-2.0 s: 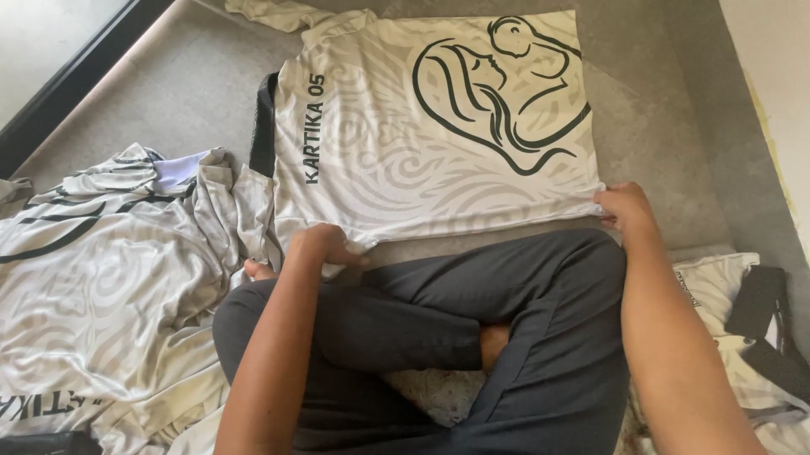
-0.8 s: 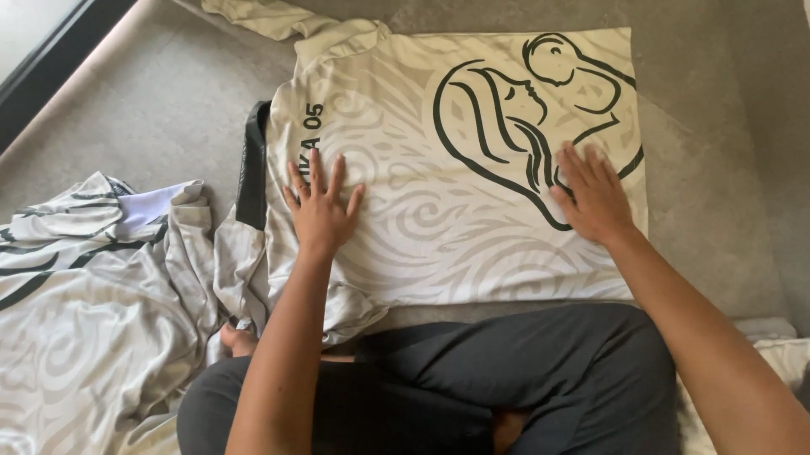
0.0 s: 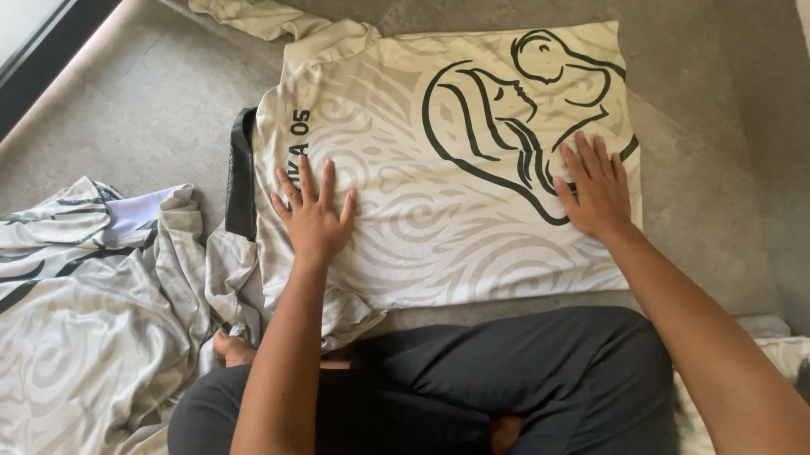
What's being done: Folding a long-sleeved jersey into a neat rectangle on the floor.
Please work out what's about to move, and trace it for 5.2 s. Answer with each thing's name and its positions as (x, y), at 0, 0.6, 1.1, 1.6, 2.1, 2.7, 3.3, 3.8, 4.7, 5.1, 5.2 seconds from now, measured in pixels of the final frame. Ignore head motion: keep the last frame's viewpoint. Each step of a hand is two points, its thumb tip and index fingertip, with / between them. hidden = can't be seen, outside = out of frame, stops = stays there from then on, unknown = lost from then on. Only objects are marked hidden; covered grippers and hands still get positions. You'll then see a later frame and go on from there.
cream long-sleeved jersey with black collar and mother-and-child print: (443, 169) (435, 147) (454, 165) (442, 164) (437, 188) (436, 195) (434, 192) (441, 196) (447, 167) stops
left hand: (355, 194)/(329, 164) (338, 165)/(321, 135) (319, 323)/(282, 291) (317, 309)/(305, 292) (349, 338)/(314, 278) (303, 305)/(314, 275) (294, 327)/(291, 300) (278, 329)/(292, 292) (286, 241)/(260, 237) (273, 257)/(265, 242) (265, 250)/(260, 236)
right hand: (556, 181)/(564, 147) (543, 149)/(555, 120) (523, 242)/(533, 225) (556, 259)/(553, 249) (547, 270)/(554, 255) (626, 251)/(620, 254) (633, 246)/(637, 250) (631, 268)/(627, 261) (619, 229)/(664, 196) (636, 236)/(654, 211) (639, 233)/(653, 211)

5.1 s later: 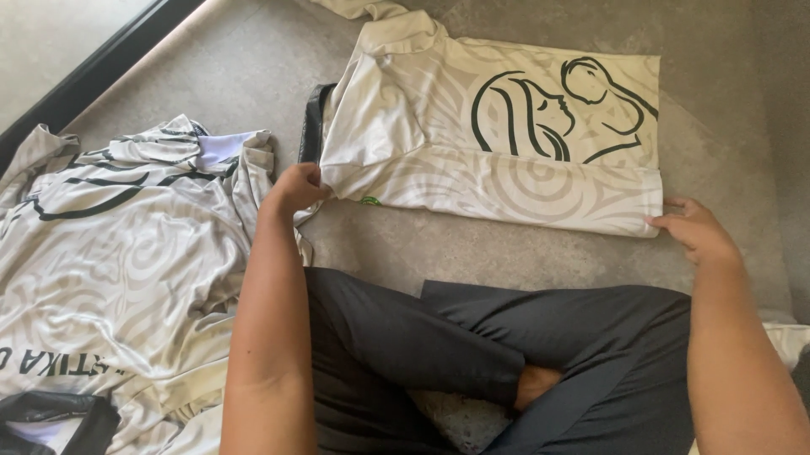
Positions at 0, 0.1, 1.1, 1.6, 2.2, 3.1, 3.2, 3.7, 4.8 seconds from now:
cream long-sleeved jersey with black collar and mother-and-child print: (489, 139) (487, 139) (477, 147) (471, 139) (459, 137) (470, 141) (472, 144) (473, 138) (485, 148)
left hand: (325, 197)/(320, 184) (321, 188)/(319, 176) (344, 154)/(327, 134) (360, 121)/(362, 134) (369, 182)/(388, 167) (338, 166)/(347, 158) (338, 165)/(345, 159) (344, 163)/(333, 146) (417, 161)/(420, 154)
right hand: (649, 222)/(667, 206) (652, 222)/(667, 206) (508, 178)/(511, 170) (404, 88)/(405, 111) (394, 113)/(389, 88) (422, 130)/(420, 115) (443, 128)/(440, 106) (496, 159)/(490, 129) (649, 198)/(652, 193)

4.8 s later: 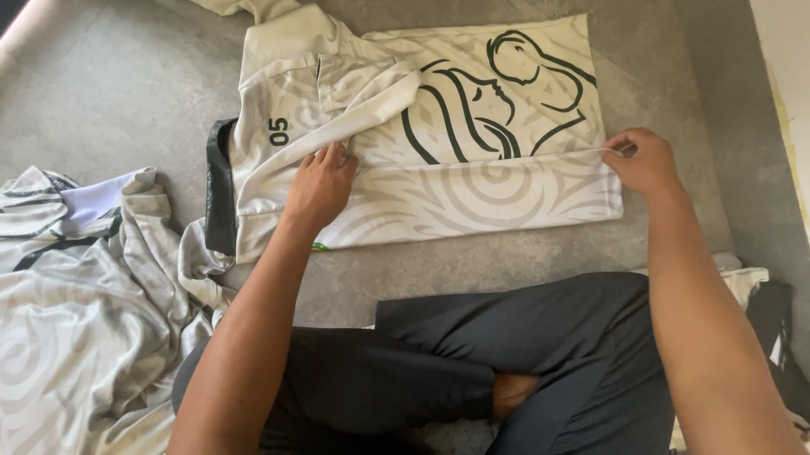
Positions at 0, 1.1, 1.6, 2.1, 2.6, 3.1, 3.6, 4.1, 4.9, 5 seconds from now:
left hand: (347, 173)/(349, 161) (231, 266)/(227, 263) (209, 228)/(201, 232) (231, 248)/(226, 239) (228, 254)/(226, 220) (235, 257)/(232, 244) (234, 261)/(216, 237) (372, 232)/(377, 196) (388, 230)/(385, 178) (389, 230)/(384, 177)
right hand: (610, 159)/(612, 152) (473, 198)/(464, 158) (475, 203)/(470, 162) (474, 201)/(470, 162) (474, 203)/(469, 162) (473, 203)/(468, 162) (474, 204)/(468, 164) (465, 209)/(457, 171) (451, 233)/(432, 192) (454, 232)/(436, 192)

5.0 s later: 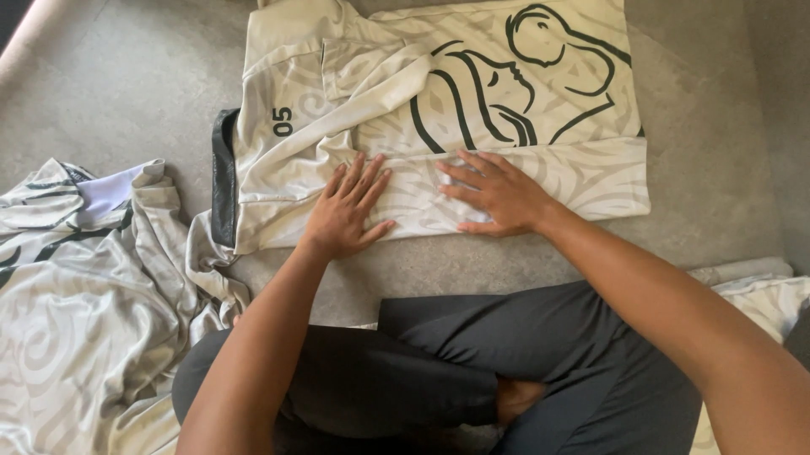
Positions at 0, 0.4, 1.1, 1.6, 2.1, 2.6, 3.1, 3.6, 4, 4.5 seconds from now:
cream long-sleeved jersey with black collar and mother-and-child print: (439, 124) (439, 124) (439, 124) (439, 124) (439, 124) (439, 124) (439, 124) (439, 124) (431, 129) (419, 133)
left hand: (394, 225)/(390, 171) (393, 224)/(391, 172) (397, 224)/(394, 171) (398, 221)/(395, 169) (398, 223)/(396, 170) (399, 221)/(396, 169) (388, 223)/(384, 172) (380, 222)/(388, 175) (274, 219)/(272, 231) (245, 239)/(244, 228)
right hand: (461, 228)/(444, 187) (521, 217)/(494, 181) (533, 215)/(518, 175) (614, 176)/(636, 129) (565, 199)/(555, 158) (545, 166)/(558, 111) (383, 221)/(378, 165) stops

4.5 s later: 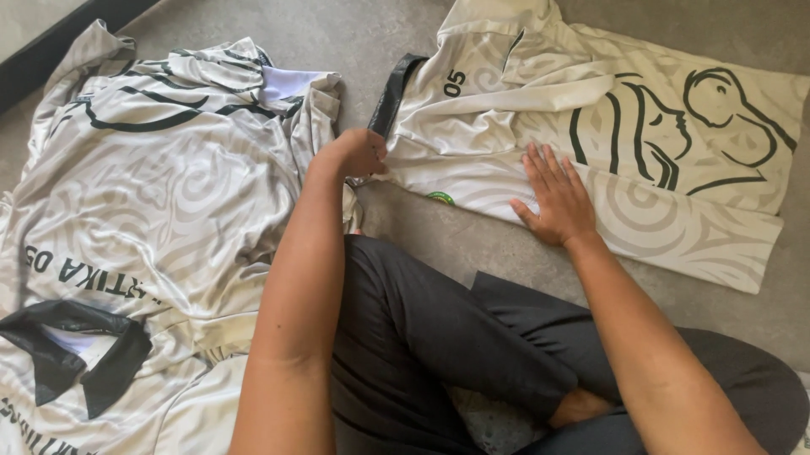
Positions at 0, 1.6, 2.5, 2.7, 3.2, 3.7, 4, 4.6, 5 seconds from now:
left hand: (383, 168)/(382, 159) (371, 182)/(377, 163) (370, 155)/(361, 148) (367, 155)/(363, 147) (366, 153)/(351, 137) (380, 160)/(379, 157) (384, 162)/(382, 154) (376, 175)/(373, 169) (369, 163)/(371, 159)

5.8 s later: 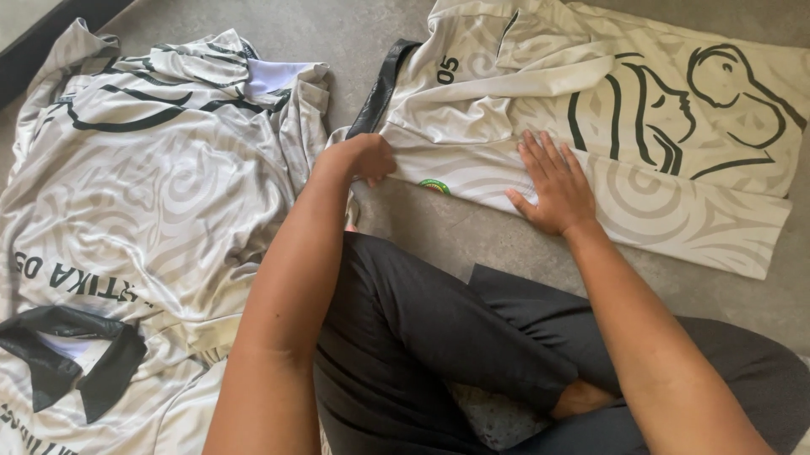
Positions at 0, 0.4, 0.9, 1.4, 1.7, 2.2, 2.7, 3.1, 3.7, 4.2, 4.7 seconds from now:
left hand: (382, 171)/(381, 180) (449, 178)/(453, 157) (526, 176)/(512, 124) (528, 182)/(522, 122) (530, 187)/(524, 126) stops
right hand: (507, 193)/(520, 147) (505, 194)/(520, 146) (507, 195)/(522, 147) (541, 204)/(540, 161) (693, 237)/(693, 195) (676, 239)/(679, 197) (692, 216)/(719, 173) (741, 227)/(775, 183) (561, 208)/(574, 151) (525, 215)/(531, 157) (714, 262)/(717, 210)

